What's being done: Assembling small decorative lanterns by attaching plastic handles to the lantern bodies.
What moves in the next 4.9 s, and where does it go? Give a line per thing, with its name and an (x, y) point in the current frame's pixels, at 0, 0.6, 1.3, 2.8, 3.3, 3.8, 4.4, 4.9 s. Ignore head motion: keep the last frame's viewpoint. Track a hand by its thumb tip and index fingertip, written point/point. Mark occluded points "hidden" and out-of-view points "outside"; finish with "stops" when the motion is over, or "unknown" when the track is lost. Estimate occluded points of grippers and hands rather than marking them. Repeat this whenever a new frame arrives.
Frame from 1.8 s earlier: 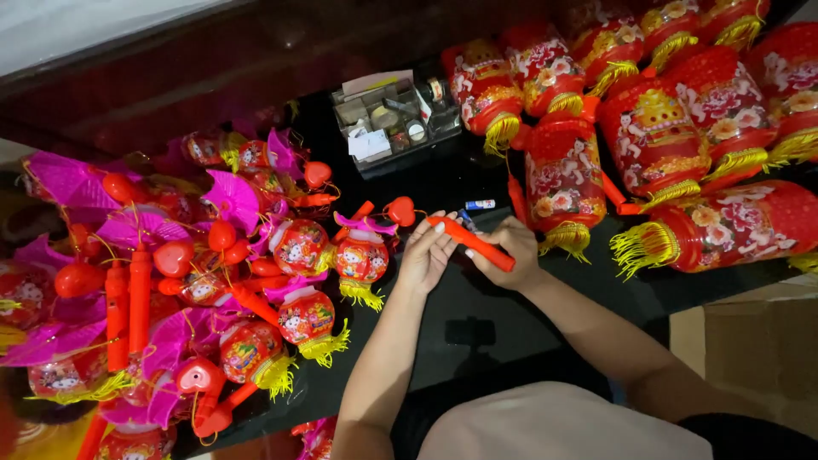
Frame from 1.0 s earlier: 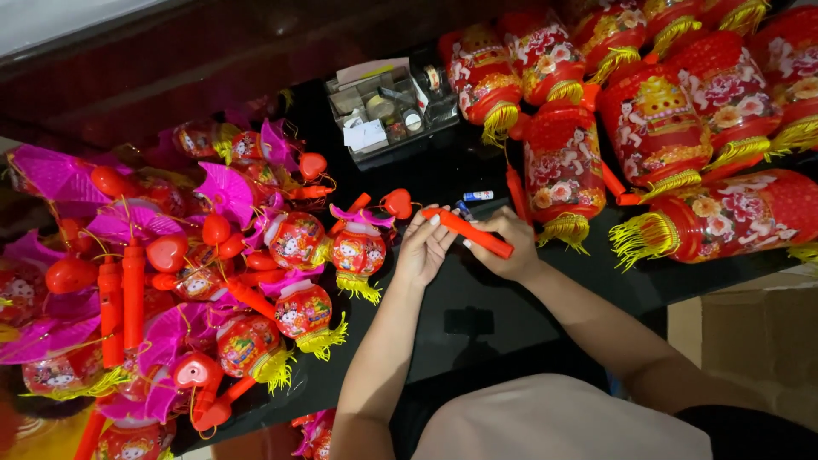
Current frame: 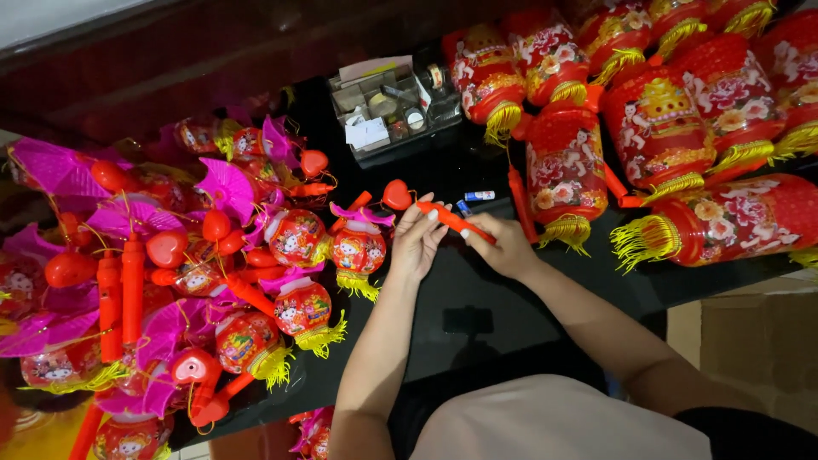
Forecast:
small red lantern with pink roof and yellow tassel: (358, 249) (358, 249) (358, 249) (358, 249) (376, 244) (399, 250) (433, 267) (438, 260)
red plastic lantern handle: (458, 224) (458, 222) (467, 233) (472, 240) (475, 229) (483, 245) (479, 253) (479, 241)
left hand: (435, 214)/(432, 195) (437, 215)/(433, 204) (445, 224)/(437, 199) (458, 237)/(448, 209) (395, 253)/(380, 210) (423, 245)/(381, 240) (418, 269)/(425, 252) (453, 312)/(443, 273)
right hand: (465, 234)/(463, 226) (461, 239)/(465, 222) (468, 219)/(482, 258) (469, 222)/(480, 256) (477, 240)/(473, 233) (478, 237)/(470, 241) (474, 247)/(468, 251) (485, 271)/(474, 252)

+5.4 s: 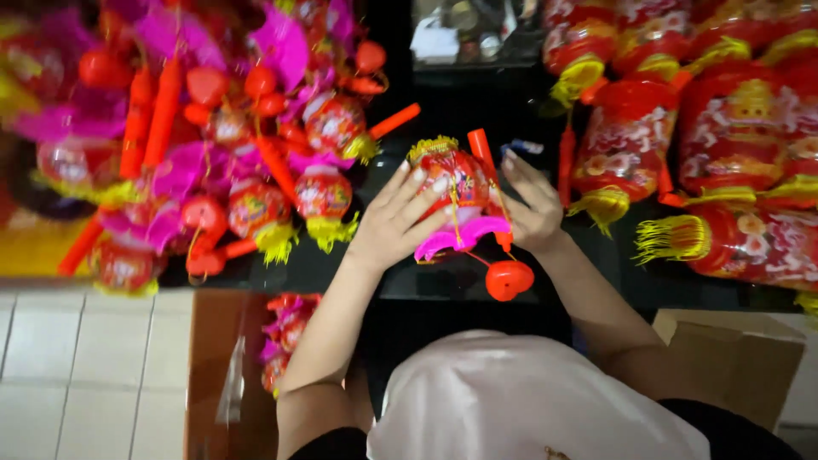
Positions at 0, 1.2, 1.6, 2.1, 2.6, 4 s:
small red lantern with pink roof and yellow tassel: (451, 189) (297, 334) (277, 357) hidden hidden hidden
small red lantern with pink roof and yellow tassel: (294, 51) (294, 51) (294, 51) (294, 51) (342, 59) (469, 165)
red plastic lantern handle: hidden hidden hidden hidden (368, 100) (434, 201)
left hand: (445, 230)/(457, 210) (260, 346)/(231, 354) (286, 164)/(256, 150) (245, 81)/(254, 84) outside (459, 158)/(460, 141)
right hand: (494, 197)/(482, 180) (335, 357)/(319, 344) (463, 174)/(464, 158) (501, 163)/(514, 135) (500, 162)/(528, 121) (484, 195)/(476, 165)

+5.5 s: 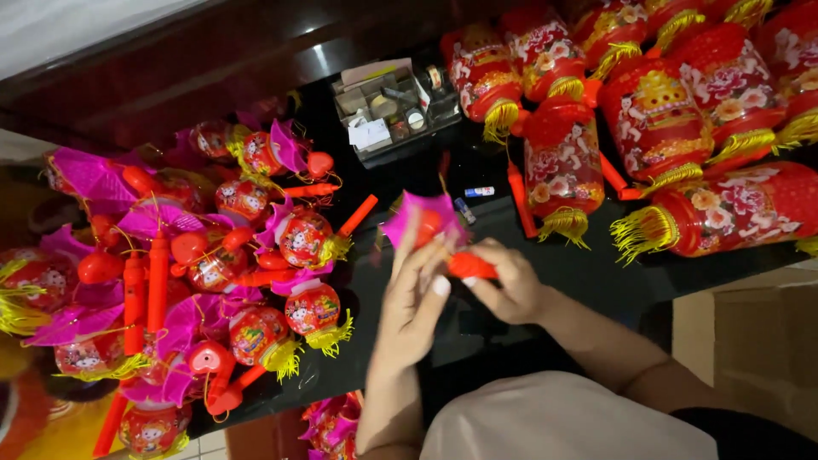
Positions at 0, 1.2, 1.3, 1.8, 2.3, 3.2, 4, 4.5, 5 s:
small red lantern with pink roof and yellow tassel: (424, 227) (407, 254) (410, 250) (403, 238) (417, 261) (415, 249) (412, 243) (411, 242) (416, 264)
red plastic lantern handle: (472, 266) (450, 228) (453, 226) (456, 226) (462, 217) (469, 221) (462, 234) (463, 233) (472, 242)
left hand: (448, 281)/(448, 242) (382, 261)/(402, 239) (385, 264)/(404, 239) (389, 247)/(407, 227) (405, 284)/(419, 257) (397, 254)/(416, 234) (395, 246)/(410, 233) (406, 248)/(400, 226) (429, 291)/(419, 269)
right hand: (463, 283)/(465, 249) (447, 222)/(436, 211) (447, 228)/(441, 214) (450, 218)/(439, 224) (461, 207)/(451, 222) (465, 201)/(452, 216) (458, 217)/(452, 228) (458, 216)/(449, 232) (471, 269)/(463, 253)

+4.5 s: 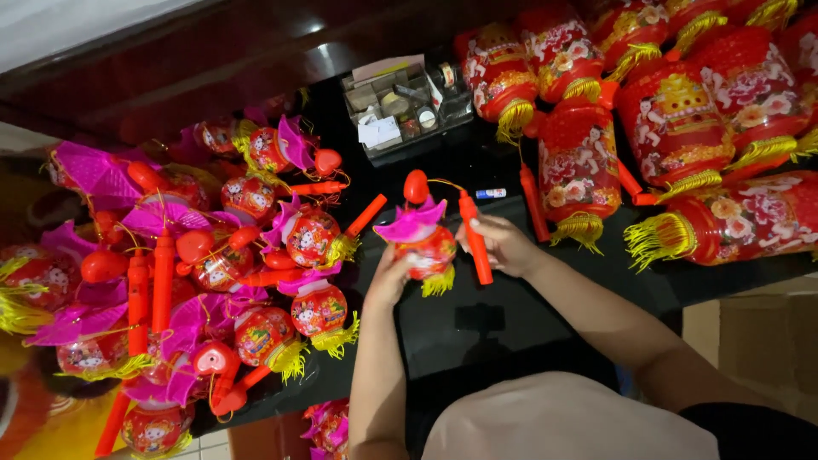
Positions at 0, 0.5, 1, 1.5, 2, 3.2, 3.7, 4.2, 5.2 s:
small red lantern with pink roof and yellow tassel: (424, 248) (443, 289) (426, 278) (398, 298) (366, 294) stops
red plastic lantern handle: (476, 239) (488, 250) (488, 239) (467, 244) (469, 243) (464, 225) stops
left hand: (415, 252)/(408, 228) (442, 299)/(432, 276) (439, 292)/(412, 252) (400, 283)/(362, 270) (467, 227)/(452, 223) (436, 221)/(442, 206) (429, 217)/(439, 208) (427, 214)/(436, 206) (420, 210)/(438, 212)
right hand: (471, 221)/(461, 237) (486, 278)/(479, 262) (479, 237)/(465, 228) (463, 237)/(454, 234) (474, 236)/(460, 239) (473, 231)/(477, 223) (477, 235)/(485, 226) (477, 234)/(481, 220) (479, 237)/(474, 236)

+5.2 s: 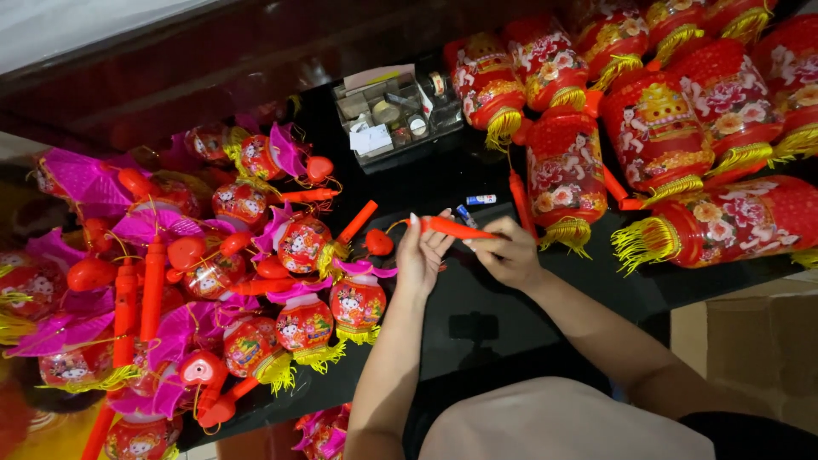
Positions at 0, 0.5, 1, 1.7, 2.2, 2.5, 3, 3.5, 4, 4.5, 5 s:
red plastic lantern handle: (458, 230) (442, 231) (443, 239) (449, 244) (449, 244) (461, 255) (464, 258) (461, 251) (463, 254) (463, 255) (466, 263)
blue and white AA battery: (481, 199) (481, 199) hidden hidden hidden hidden (487, 245) (500, 220) (493, 222) (470, 223) (477, 215)
left hand: (413, 218)/(431, 219) (436, 226)/(433, 225) (438, 226)/(433, 226) (447, 232)/(439, 232) (448, 232)/(441, 233) (467, 248)/(449, 242) (470, 254)/(450, 247) (467, 245)/(448, 242) (470, 246)/(452, 244) (473, 250)/(452, 247) (485, 262)/(459, 255)
right hand: (472, 244)/(467, 243) (457, 258)/(451, 239) (454, 209)/(452, 196) (459, 213)/(465, 203) (462, 206)/(463, 199) (475, 205)/(466, 192) (469, 207)/(464, 202) (493, 180)/(475, 192) (491, 188)/(478, 190) (466, 210)/(461, 202) (477, 200)/(472, 192)

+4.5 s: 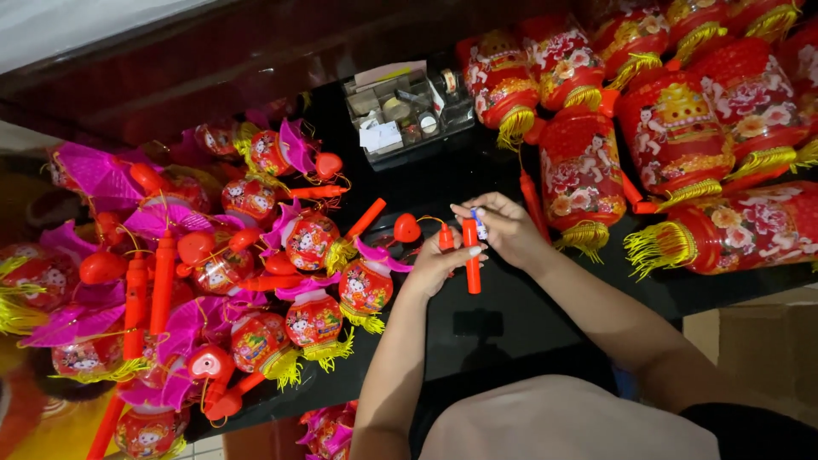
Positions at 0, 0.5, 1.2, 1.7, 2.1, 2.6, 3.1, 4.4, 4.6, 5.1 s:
red plastic lantern handle: (472, 256) (474, 264) (477, 269) (476, 267) (474, 254) (470, 231) stops
blue and white AA battery: (479, 224) (486, 215) (490, 214) (475, 225) (466, 218) (448, 209) hidden hidden hidden hidden
left hand: (482, 251)/(460, 247) (493, 264)/(468, 256) (497, 274)/(471, 260) (497, 267)/(470, 257) (483, 251)/(458, 249) (469, 230)/(456, 238) (439, 206)/(449, 203) (453, 222)/(451, 205) stops
right hand: (475, 210)/(471, 202) (487, 200)/(482, 192) (494, 199)/(493, 194) (481, 220)/(469, 215) (475, 222)/(468, 200) (471, 251)/(470, 210) (469, 243)/(468, 221) (469, 245)/(471, 228) (471, 245)/(475, 226) (477, 229)/(469, 225)

